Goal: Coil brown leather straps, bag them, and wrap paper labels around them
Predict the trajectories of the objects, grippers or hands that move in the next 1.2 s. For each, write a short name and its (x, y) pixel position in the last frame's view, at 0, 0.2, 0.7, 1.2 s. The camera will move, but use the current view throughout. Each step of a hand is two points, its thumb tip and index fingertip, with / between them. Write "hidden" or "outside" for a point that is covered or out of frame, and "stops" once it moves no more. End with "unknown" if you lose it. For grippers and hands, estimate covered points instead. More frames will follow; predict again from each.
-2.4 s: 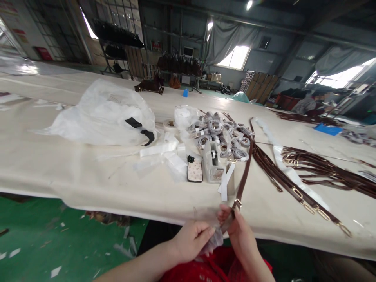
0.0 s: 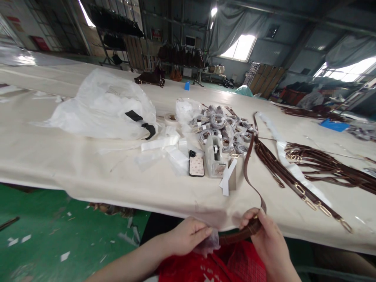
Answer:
brown leather strap: (252, 187) (254, 188) (248, 189) (259, 185)
small clear plastic bag: (209, 242) (213, 252) (211, 241) (210, 226)
left hand: (213, 229)/(217, 253) (218, 239)/(221, 260) (217, 232)/(219, 249) (215, 225)/(208, 239)
right hand: (259, 212)/(248, 219) (255, 210)/(244, 216) (241, 209)/(227, 210) (251, 215)/(238, 215)

